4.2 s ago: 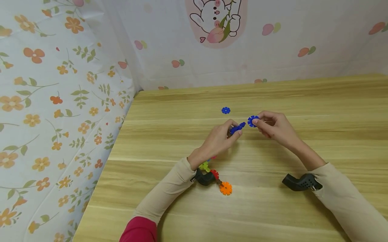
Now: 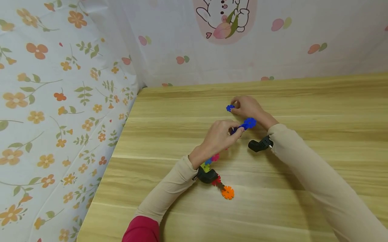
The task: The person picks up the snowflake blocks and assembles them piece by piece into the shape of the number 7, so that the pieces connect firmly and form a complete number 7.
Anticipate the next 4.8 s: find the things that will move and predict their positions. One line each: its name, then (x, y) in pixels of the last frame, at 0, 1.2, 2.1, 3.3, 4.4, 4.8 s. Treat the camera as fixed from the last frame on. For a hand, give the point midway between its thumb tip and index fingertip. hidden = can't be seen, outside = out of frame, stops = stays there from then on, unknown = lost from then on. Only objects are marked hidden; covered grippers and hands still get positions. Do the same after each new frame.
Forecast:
multicolored snowflake block chain: (216, 157) (217, 157) (217, 158) (216, 159) (216, 157) (227, 152)
blue snowflake block: (250, 123) (252, 124) (253, 124) (253, 128) (253, 134) (256, 141)
blue snowflake block: (230, 108) (244, 109) (265, 115) (262, 123) (262, 131) (266, 139)
left hand: (243, 134) (247, 132) (249, 132) (249, 134) (246, 129) (211, 138)
right hand: (234, 107) (249, 108) (269, 114) (265, 122) (267, 130) (271, 137)

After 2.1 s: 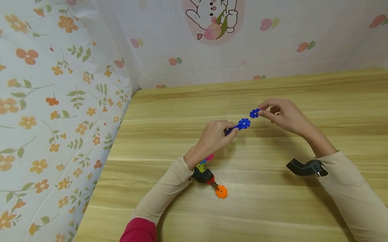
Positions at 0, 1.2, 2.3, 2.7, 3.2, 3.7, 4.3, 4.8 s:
multicolored snowflake block chain: (210, 157) (209, 158) (210, 156) (220, 151) (224, 150) (239, 146) (254, 137) (253, 134)
blue snowflake block: (244, 123) (244, 127) (245, 132) (248, 139) (254, 144) (270, 161) (264, 165) (262, 162)
blue snowflake block: (255, 113) (251, 122) (252, 129) (256, 137) (264, 144) (280, 166) (268, 173) (265, 170)
left hand: (240, 131) (241, 133) (238, 128) (204, 138) (207, 161) (215, 136) (244, 113) (245, 111)
right hand: (260, 112) (256, 120) (258, 128) (262, 135) (270, 145) (289, 171) (275, 182) (271, 179)

